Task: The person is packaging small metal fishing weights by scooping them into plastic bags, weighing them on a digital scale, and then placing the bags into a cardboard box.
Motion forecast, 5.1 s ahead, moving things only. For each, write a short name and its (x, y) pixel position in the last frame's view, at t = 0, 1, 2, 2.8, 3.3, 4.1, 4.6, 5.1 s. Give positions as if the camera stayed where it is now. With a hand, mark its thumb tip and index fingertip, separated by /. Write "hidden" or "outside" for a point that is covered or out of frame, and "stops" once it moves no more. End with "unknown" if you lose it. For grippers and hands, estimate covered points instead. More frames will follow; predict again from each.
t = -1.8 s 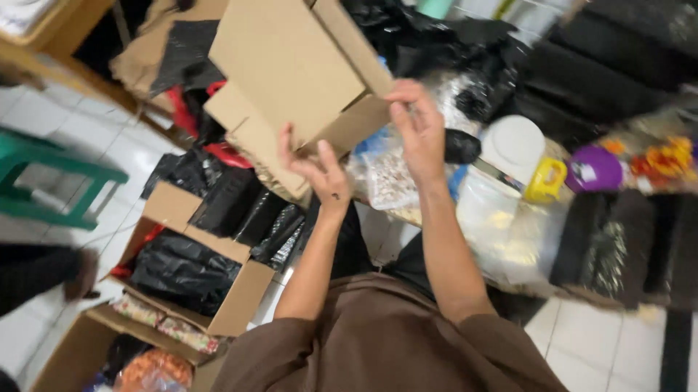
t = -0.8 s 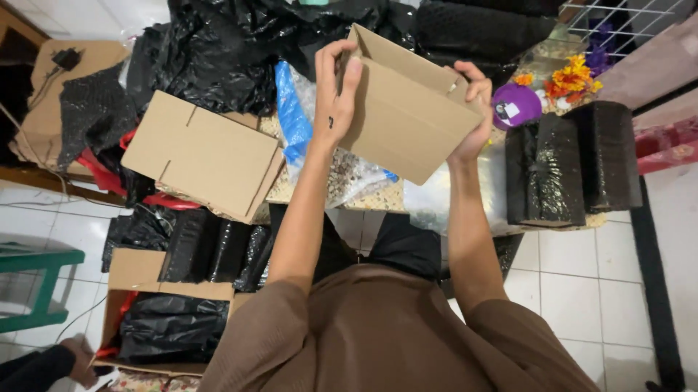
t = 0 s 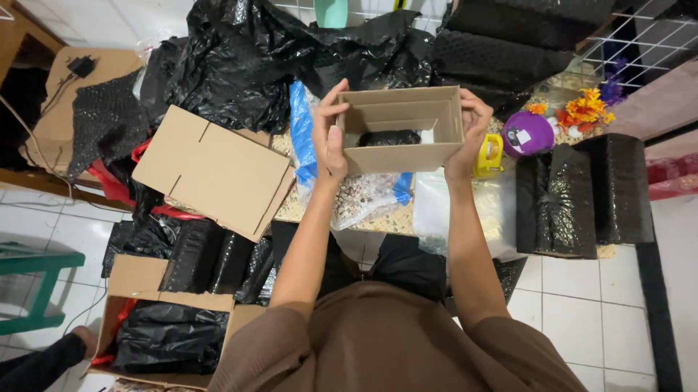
small brown cardboard box: (399, 128) (388, 128) (390, 132) (389, 140) (389, 138) (391, 137) (390, 136) (381, 138)
left hand: (333, 126)/(347, 110) (325, 121)/(360, 110) (346, 129)/(345, 106) (340, 133)/(353, 100) (353, 122)/(352, 96) (361, 139)/(377, 133) (394, 141)/(388, 132) (392, 141)/(390, 138)
right hand: (483, 121)/(464, 105) (481, 150)/(449, 105) (430, 123)/(464, 88) (423, 125)/(429, 116) (419, 121)/(424, 103) (407, 121)/(422, 111) (404, 118)/(423, 110) (400, 121)/(418, 109)

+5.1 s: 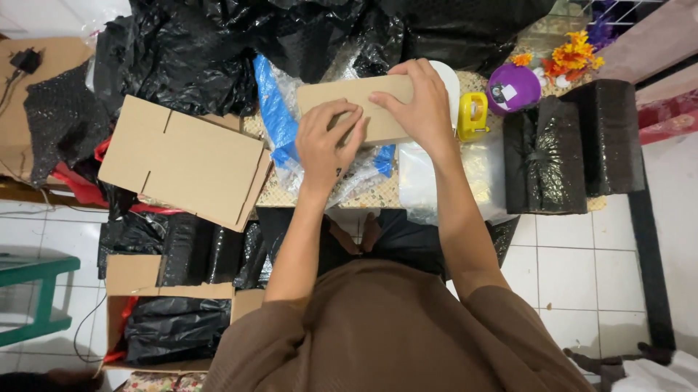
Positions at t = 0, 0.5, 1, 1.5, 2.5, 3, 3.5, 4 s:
left hand: (364, 117)/(361, 113) (383, 137)/(364, 110) (357, 120)/(360, 109) (480, 126)/(494, 115) (480, 115)/(489, 105) (477, 117)/(495, 102) (480, 113)/(489, 108) (478, 115)/(490, 108)
right hand: (372, 93)/(390, 77) (369, 99)/(383, 70) (455, 85)/(460, 63) (484, 128)/(484, 125) (492, 127)/(488, 130) (488, 132)/(489, 132) (492, 136)/(502, 128) (488, 141)/(501, 132)

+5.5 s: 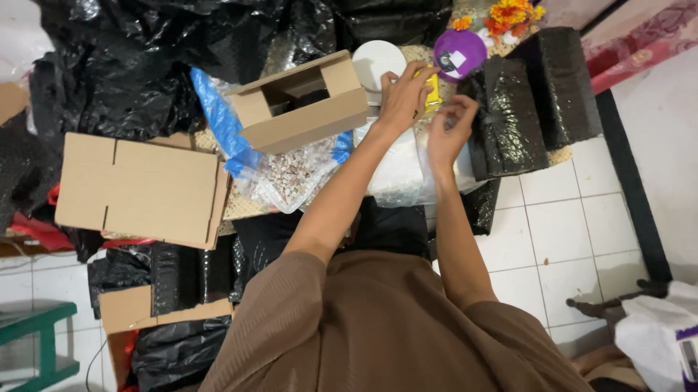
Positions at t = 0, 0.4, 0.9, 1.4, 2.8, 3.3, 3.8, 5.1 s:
strip of clear tape: hidden (425, 97) (398, 87) (357, 104) (291, 83) (287, 93) (283, 100) (283, 106)
left hand: (423, 86)/(435, 71) (418, 99)/(421, 91) (376, 91)/(386, 88) (322, 115)/(324, 97) (268, 119)/(275, 111) (276, 116)/(282, 111) (275, 107)/(277, 105) (276, 112)/(272, 108)
right hand: (441, 112)/(451, 97) (436, 99)/(455, 80) (406, 92)/(429, 71) (361, 90)/(361, 96) (290, 89)/(289, 61) (287, 85)/(292, 86) (292, 92)/(302, 97) (289, 100)/(297, 76)

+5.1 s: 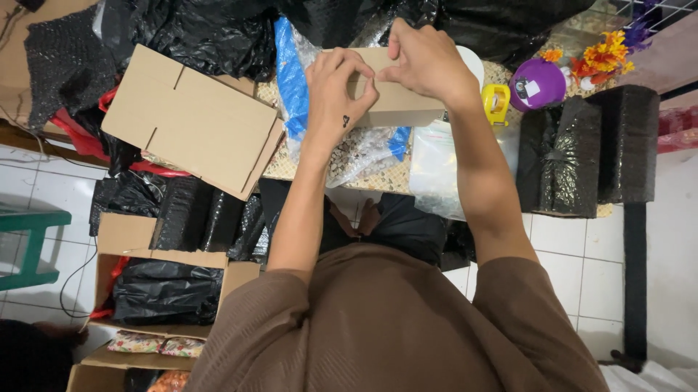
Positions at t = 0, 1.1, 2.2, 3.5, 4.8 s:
small brown cardboard box: (384, 87) (384, 87) (339, 49) (324, 60) (350, 62)
small black wrapped packet: hidden hidden hidden (387, 96) (339, 83)
left hand: (371, 83)/(370, 78) (364, 83)/(369, 82) (291, 76)/(313, 57) (307, 91)/(272, 48) (340, 92)/(329, 62)
right hand: (381, 75)/(398, 55) (391, 83)/(398, 63) (376, 95)/(383, 40) (379, 116)/(388, 79) (350, 89)/(345, 56)

